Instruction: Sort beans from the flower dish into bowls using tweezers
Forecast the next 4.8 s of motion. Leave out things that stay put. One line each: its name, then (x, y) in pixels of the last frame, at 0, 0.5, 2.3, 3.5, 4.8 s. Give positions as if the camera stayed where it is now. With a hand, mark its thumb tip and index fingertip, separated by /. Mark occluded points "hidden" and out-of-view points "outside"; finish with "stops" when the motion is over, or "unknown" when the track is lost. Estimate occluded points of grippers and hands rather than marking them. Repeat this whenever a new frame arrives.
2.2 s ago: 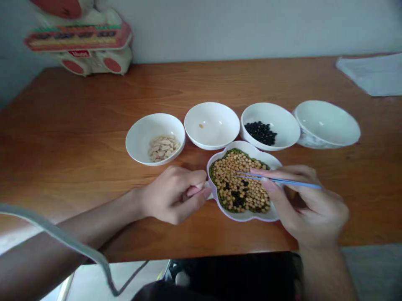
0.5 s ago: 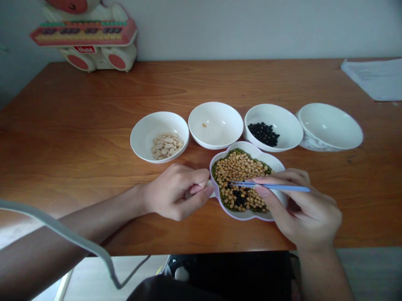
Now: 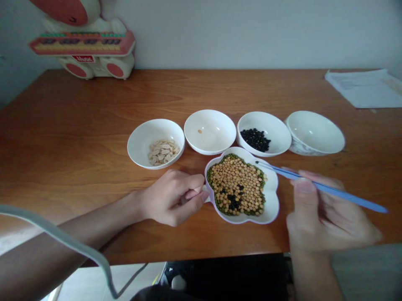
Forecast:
blue tweezers: (314, 185) (317, 180) (330, 171) (260, 195) hidden
right hand: (289, 181)/(303, 171) (264, 197)/(269, 177) (304, 180)/(321, 161) (249, 194)/(246, 191) unknown

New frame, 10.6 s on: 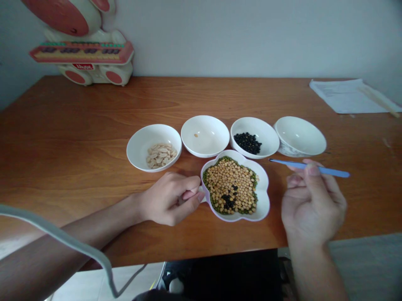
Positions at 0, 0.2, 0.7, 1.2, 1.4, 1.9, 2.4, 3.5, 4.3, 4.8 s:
blue tweezers: (310, 168) (302, 163) (293, 189) (283, 205) (281, 205) (282, 203) (335, 179) (324, 183) (301, 186) (294, 187)
right hand: (307, 164)/(305, 161) (302, 162)/(300, 157) (276, 187)/(274, 180) (267, 203)/(267, 196) (266, 204)/(267, 198) (267, 202)/(267, 197) (311, 170)/(316, 160) (290, 177)/(289, 169) (268, 184)/(270, 182) (269, 179)/(271, 170)

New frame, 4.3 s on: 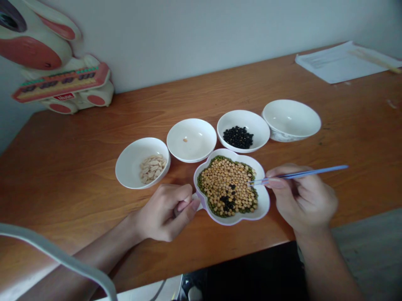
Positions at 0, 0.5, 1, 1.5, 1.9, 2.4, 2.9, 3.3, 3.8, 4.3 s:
blue tweezers: (298, 175) (290, 178) (287, 179) (284, 177) (281, 174) (279, 186) (265, 187) (263, 187) (266, 186) (263, 186)
right hand: (264, 178)/(266, 176) (263, 173)/(263, 163) (258, 180)/(257, 172) (256, 179)/(252, 173) (257, 179)/(252, 174) (256, 187)/(249, 186) (249, 186)/(244, 187) stops

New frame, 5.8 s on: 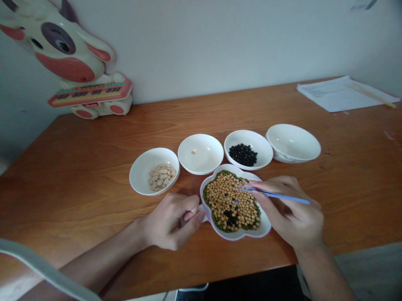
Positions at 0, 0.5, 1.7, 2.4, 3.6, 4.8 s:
blue tweezers: (276, 195) (258, 200) (292, 192) (277, 196) (303, 192) (272, 212)
right hand: (255, 191)/(251, 184) (245, 197)/(239, 192) (269, 186)/(270, 177) (260, 193)/(258, 191) (273, 184)/(273, 176) (257, 208)/(253, 206)

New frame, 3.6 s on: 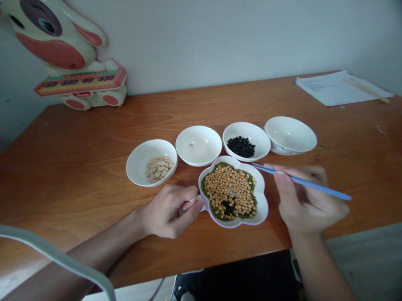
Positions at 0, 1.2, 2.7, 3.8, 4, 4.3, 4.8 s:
blue tweezers: (299, 181) (268, 201) (261, 199) (297, 169) (299, 185) (270, 198) (263, 199)
right hand: (271, 174)/(271, 166) (254, 198)/(250, 196) (248, 198)/(243, 194) (279, 166)/(280, 154) (276, 180)/(272, 173) (256, 196)/(250, 194) (250, 195)/(246, 196)

